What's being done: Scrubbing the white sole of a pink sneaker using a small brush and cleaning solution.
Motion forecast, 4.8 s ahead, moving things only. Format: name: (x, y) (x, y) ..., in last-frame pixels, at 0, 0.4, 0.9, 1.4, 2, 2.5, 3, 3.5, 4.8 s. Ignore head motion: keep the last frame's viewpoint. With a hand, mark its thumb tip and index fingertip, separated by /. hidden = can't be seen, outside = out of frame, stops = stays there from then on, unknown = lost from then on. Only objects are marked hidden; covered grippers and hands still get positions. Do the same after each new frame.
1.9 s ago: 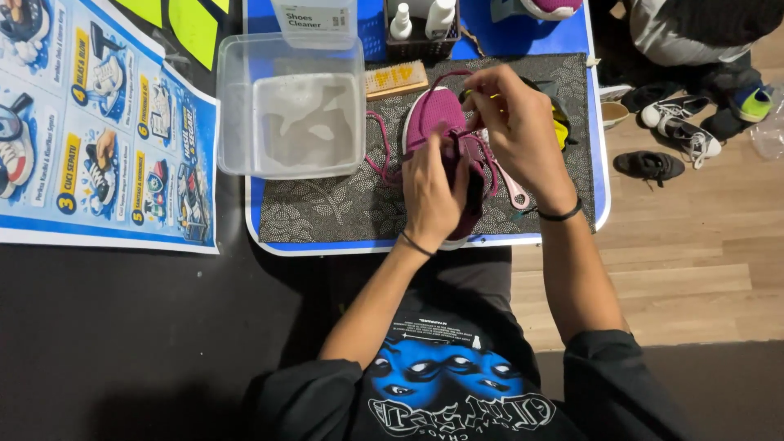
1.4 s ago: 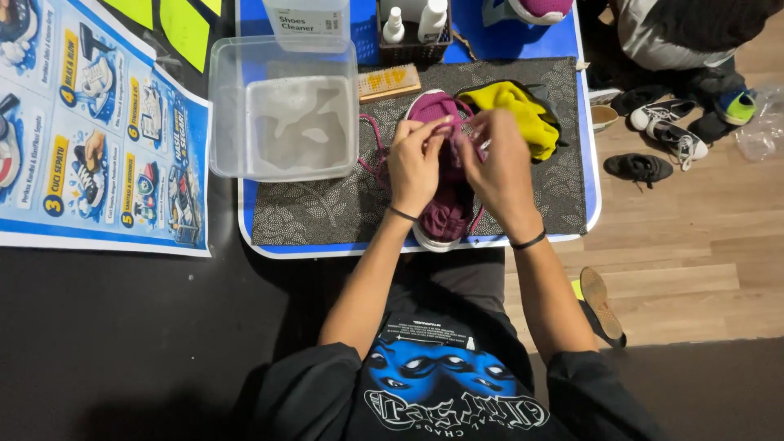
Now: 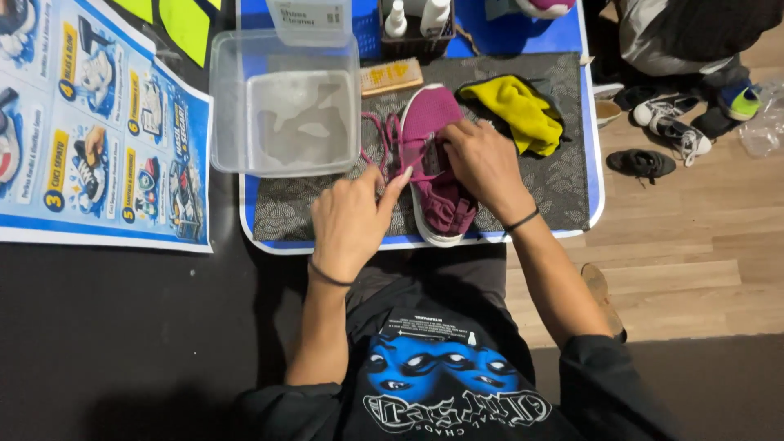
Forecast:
pink shoelace: (399, 149) (397, 148) (389, 145) (393, 142) (397, 134) (394, 134) (395, 134) (397, 137) (469, 133)
left hand: (408, 177)/(378, 193) (407, 182)/(387, 137) (438, 177)/(435, 162) (433, 178)/(431, 164) (432, 180)/(430, 167) (427, 182)/(427, 171) (428, 181)/(429, 168) (427, 182)/(427, 168) (447, 167)/(436, 140)
right hand: (448, 148)/(446, 143) (453, 136)/(457, 137) (446, 147)/(451, 140) (452, 144)/(448, 137) (464, 110)/(465, 89) (462, 117)/(464, 111) (489, 97)/(492, 80) (442, 142)/(444, 124) (494, 132)/(493, 119)

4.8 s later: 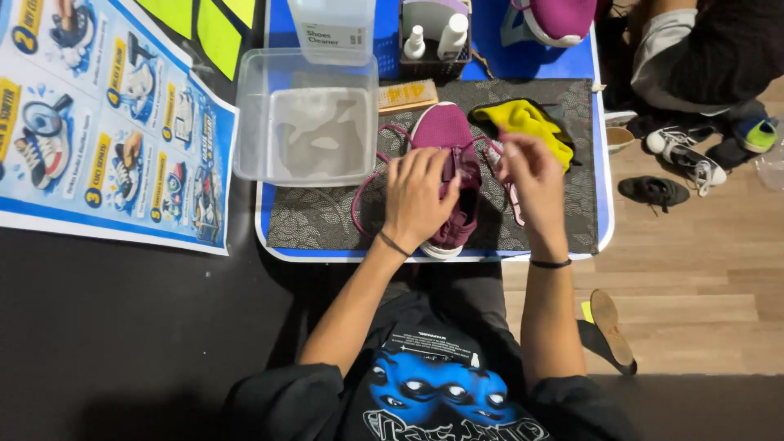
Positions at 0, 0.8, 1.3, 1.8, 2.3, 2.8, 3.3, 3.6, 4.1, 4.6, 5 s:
pink shoelace: (480, 147) (467, 150) (469, 149) (462, 151) (463, 144) (449, 138) (444, 131) (444, 131) (419, 128) (425, 119) (390, 166)
left hand: (456, 180)/(447, 153) (458, 155)/(457, 146) (460, 157)/(454, 151) (446, 153)/(447, 140) (455, 138)/(446, 140) (448, 129)/(451, 135) (459, 151)/(452, 148) (456, 142)/(458, 139) (452, 116)/(459, 119) (451, 106)/(454, 94) (463, 167)/(439, 118)
right hand: (505, 147)/(504, 135) (464, 160)/(460, 150) (455, 159)/(458, 147) (454, 164)/(455, 146) (456, 164)/(458, 146) (456, 147)/(457, 142) (458, 122)/(460, 117) (459, 113)/(460, 105) (447, 154)/(453, 133) (460, 149)/(457, 147) (476, 134)/(471, 134)

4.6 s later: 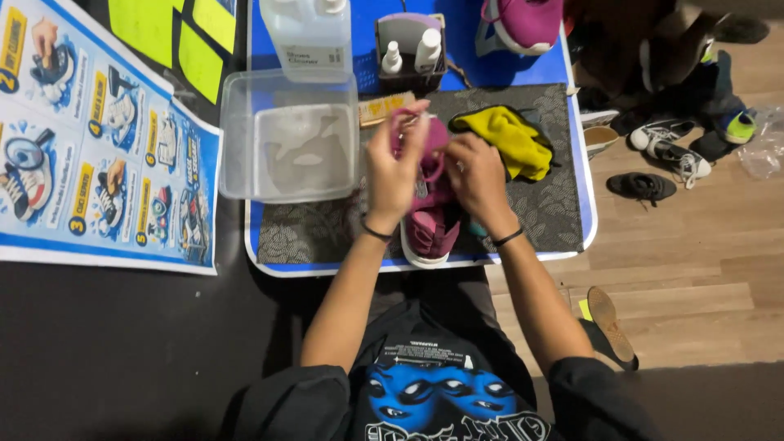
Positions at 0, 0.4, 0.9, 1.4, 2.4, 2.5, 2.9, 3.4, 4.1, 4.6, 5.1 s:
pink shoelace: (402, 132) (375, 178) (379, 171) (378, 183) (375, 183) (374, 185) (381, 178) stops
left hand: (425, 118)/(429, 106) (447, 176)/(420, 129) (443, 179)/(431, 139) (465, 205)/(461, 175) (465, 189)/(450, 156) (460, 182)/(438, 150) (448, 185)/(439, 160) (446, 182)/(433, 162) (445, 182)/(426, 156) (447, 178)/(436, 162) (448, 179)/(437, 162)
right hand: (442, 158)/(439, 156) (457, 142)/(453, 142) (437, 124)/(450, 132) (458, 123)/(448, 118) (423, 118)/(409, 103) (431, 117)/(414, 92) (445, 167)/(446, 155) (445, 173)/(455, 154) (443, 170)/(445, 156) (444, 174)/(453, 156) (447, 158)/(443, 149)

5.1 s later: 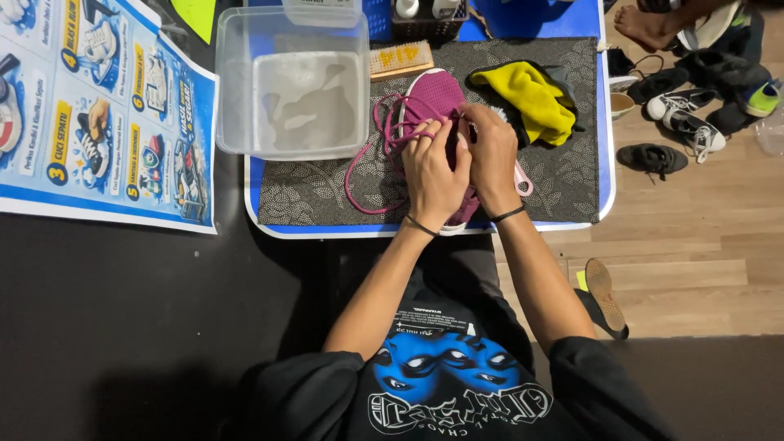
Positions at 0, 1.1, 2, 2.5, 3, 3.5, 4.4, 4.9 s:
pink sneaker with white sole: (441, 149) (443, 154) (457, 153) (451, 156) stops
pink shoelace: (390, 132) (403, 107) (473, 109) (551, 98) (503, 121) (469, 136) (528, 182) (509, 88)
left hand: (463, 142)/(451, 123) (456, 141)/(442, 82) (445, 133)/(443, 106) (440, 138)/(431, 117) (437, 138)/(432, 124) (434, 141)/(433, 121) (451, 143)/(452, 123) (474, 117)/(520, 100)
right hand: (462, 119)/(458, 109) (435, 135)/(432, 129) (480, 81)/(482, 88) (666, 24)/(659, 23) unknown

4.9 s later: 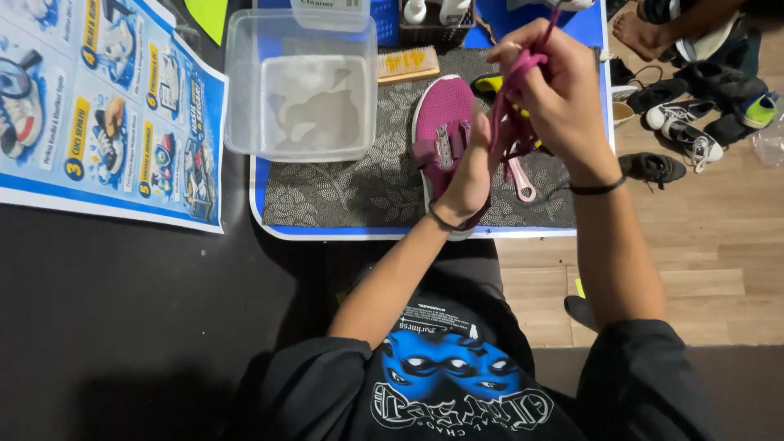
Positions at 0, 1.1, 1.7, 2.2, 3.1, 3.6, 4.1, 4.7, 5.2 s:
pink sneaker with white sole: (448, 152) (448, 152) (448, 152) (449, 147) (455, 149) (458, 139) (451, 144) (453, 139) (444, 156)
pink shoelace: (517, 86) (500, 115) (566, 1) (497, 62) (514, 75) stops
left hand: (481, 114)/(526, 98) (507, 82)/(494, 91) (455, 124)/(467, 113) (481, 222)/(481, 194) (469, 226)/(468, 211) (479, 214)/(454, 179) (428, 185)/(425, 189) (414, 157)/(432, 156) (394, 157)/(415, 152)
right hand: (507, 50)/(494, 61) (494, 146)/(481, 72) (581, 15)/(556, 0) (509, 73)/(495, 32) (474, 169)/(466, 136) (473, 158)/(474, 137) (486, 164)/(518, 129) (421, 210)/(512, 154) (502, 178)/(517, 157)

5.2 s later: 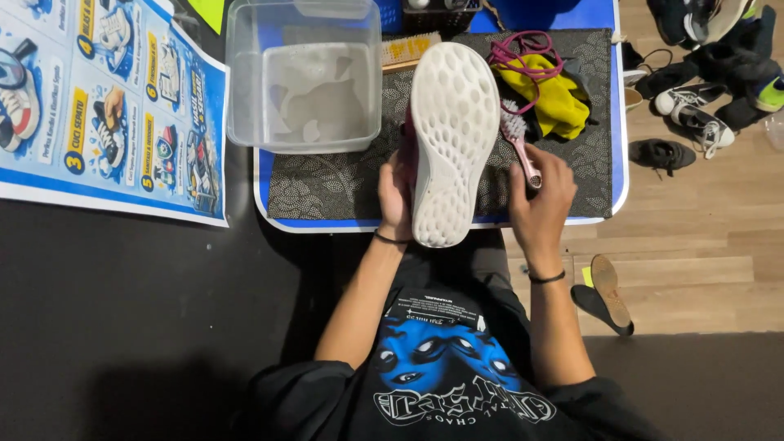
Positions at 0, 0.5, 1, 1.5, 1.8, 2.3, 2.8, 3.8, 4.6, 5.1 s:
pink sneaker with white sole: (451, 143) (456, 156) (458, 163) (457, 161) (450, 161) (449, 175) (447, 189) (433, 177) (436, 177) (440, 175)
small pink scrub brush: (521, 147) (520, 155) (524, 157) (521, 160) (554, 166) (525, 88) (312, 67) (302, 54) (309, 63) (327, 101)
left hand: (400, 146)/(421, 140) (404, 158)/(435, 136) (413, 168)/(434, 142) (414, 162)/(438, 141) (420, 153)/(446, 133) (405, 156)/(442, 150) (406, 170)/(447, 167) (403, 163)/(446, 158) (401, 163)/(446, 158) (395, 164)/(444, 159)
right hand: (511, 165)/(526, 143) (511, 168)/(524, 154) (523, 167)/(533, 151) (524, 170)/(525, 158) (568, 167)/(567, 157) (546, 116)/(552, 93) (359, 41)/(349, 43) (334, 47)/(322, 46) (350, 49)/(333, 46) (356, 81)/(370, 85)

